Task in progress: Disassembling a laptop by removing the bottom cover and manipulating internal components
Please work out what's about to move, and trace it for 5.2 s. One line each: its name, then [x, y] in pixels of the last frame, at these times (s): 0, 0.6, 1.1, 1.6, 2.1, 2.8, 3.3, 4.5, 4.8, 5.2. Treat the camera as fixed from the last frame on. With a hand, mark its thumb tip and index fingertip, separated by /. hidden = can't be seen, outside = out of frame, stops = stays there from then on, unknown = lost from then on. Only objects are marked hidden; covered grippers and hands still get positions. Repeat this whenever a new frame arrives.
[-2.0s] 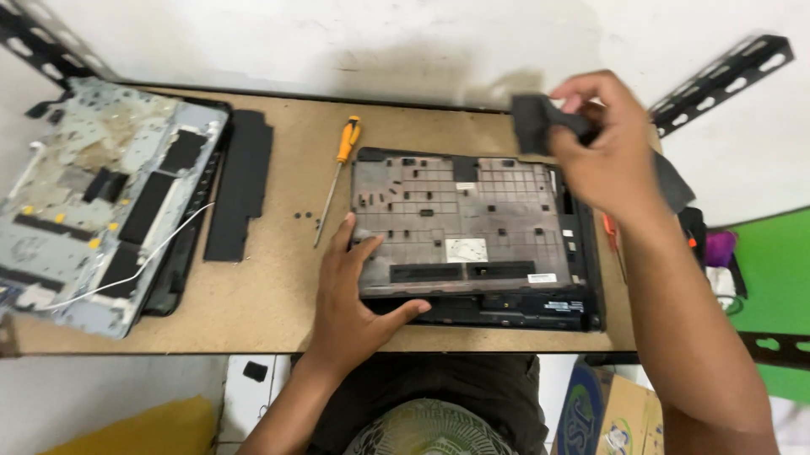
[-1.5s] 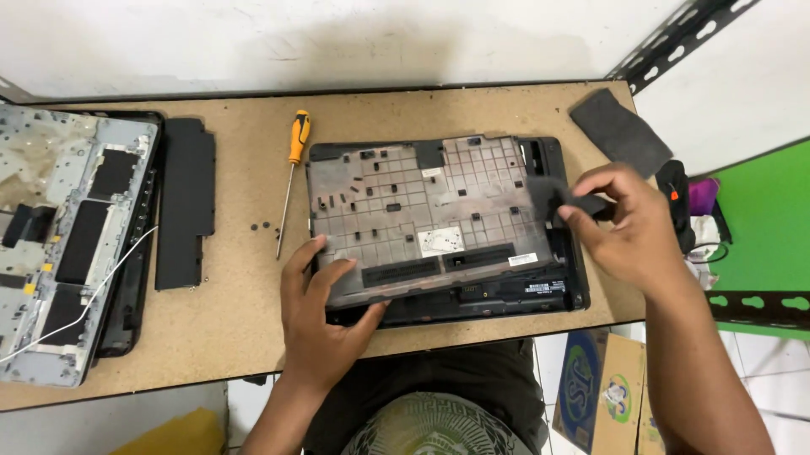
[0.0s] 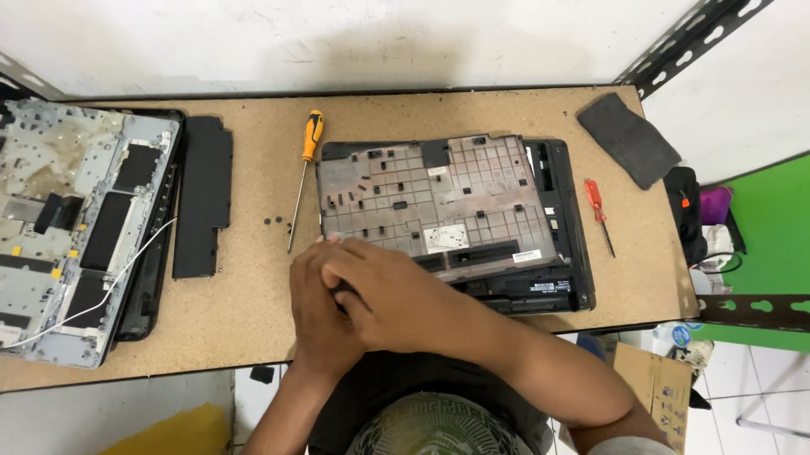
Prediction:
small dark wiping pad: [344, 293] [355, 266] [545, 256] [576, 245] [542, 253] [538, 153] [525, 121] [535, 130] [542, 130] [544, 139]
left hand: [368, 287]/[347, 259] [393, 296]/[306, 238] [400, 292]/[344, 233] [399, 290]/[344, 234] [398, 291]/[336, 232] [399, 294]/[348, 231] [396, 292]/[358, 238] [359, 285]/[328, 239] [333, 276]/[295, 228] [351, 266]/[317, 220]
right hand: [337, 299]/[317, 273] [358, 272]/[348, 257] [532, 271]/[524, 254] [558, 252]/[553, 250] [531, 247]/[524, 246] [524, 173]/[536, 142] [518, 115]/[527, 108] [523, 116]/[516, 109] [527, 110]/[525, 111] [528, 121]/[529, 114]

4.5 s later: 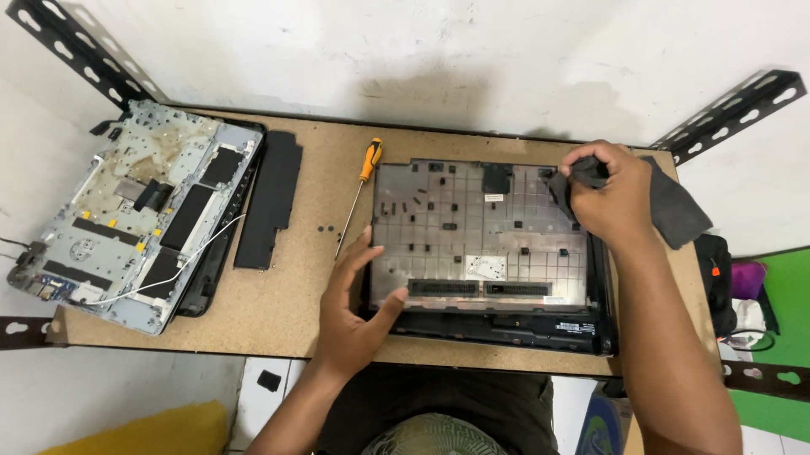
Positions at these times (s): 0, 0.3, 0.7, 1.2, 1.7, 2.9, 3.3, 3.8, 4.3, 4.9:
gray ribbed laptop bottom cover: [481, 234] [479, 232] [478, 242] [471, 244] stops
small dark wiping pad: [576, 181] [583, 181] [584, 189] [560, 223] [506, 277] [494, 288] [494, 289] [496, 274] [487, 277] [497, 266]
left hand: [404, 294]/[382, 250] [386, 281]/[358, 236] [397, 278]/[371, 233] [395, 273]/[379, 231] [400, 271]/[371, 228] [397, 279]/[365, 237] [396, 274]/[372, 232] [397, 281]/[364, 238] [396, 281]/[362, 237] [398, 275]/[369, 229]
right hand: [566, 167]/[561, 161] [571, 163]/[569, 163] [570, 171]/[573, 166] [547, 205]/[548, 194] [508, 287]/[503, 265] [487, 286]/[477, 278] [479, 277]/[470, 272] [481, 276]/[482, 259] [473, 284]/[472, 270] [480, 268]/[480, 257]

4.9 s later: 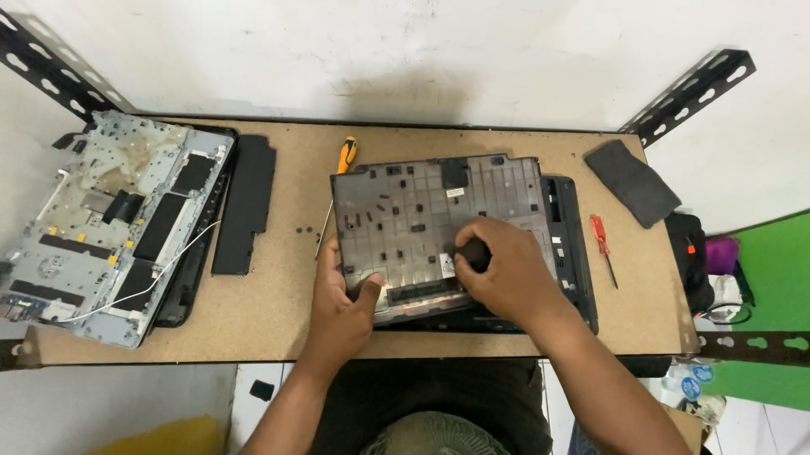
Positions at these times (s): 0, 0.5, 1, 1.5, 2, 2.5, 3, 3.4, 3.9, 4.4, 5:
small dark wiping pad: [473, 254] [474, 255] [490, 254] [475, 257] [470, 264] [502, 257] [591, 237] [523, 252] [492, 248] stops
left hand: [376, 269]/[344, 225] [373, 271]/[340, 230] [377, 272]/[344, 235] [378, 267]/[352, 226] [384, 271]/[354, 230] [375, 279]/[354, 240] [380, 272]/[345, 232] [380, 274]/[339, 235] [382, 275]/[340, 235] [380, 273]/[345, 234] [383, 267]/[356, 231]
right hand: [457, 256]/[456, 246] [459, 256]/[458, 247] [476, 258]/[476, 249] [460, 264]/[460, 257] [452, 266]/[451, 258] [485, 257]/[483, 247] [568, 239]/[590, 220] [501, 264]/[505, 243] [477, 259]/[479, 240] [472, 262]/[474, 248] [473, 254]/[471, 246]

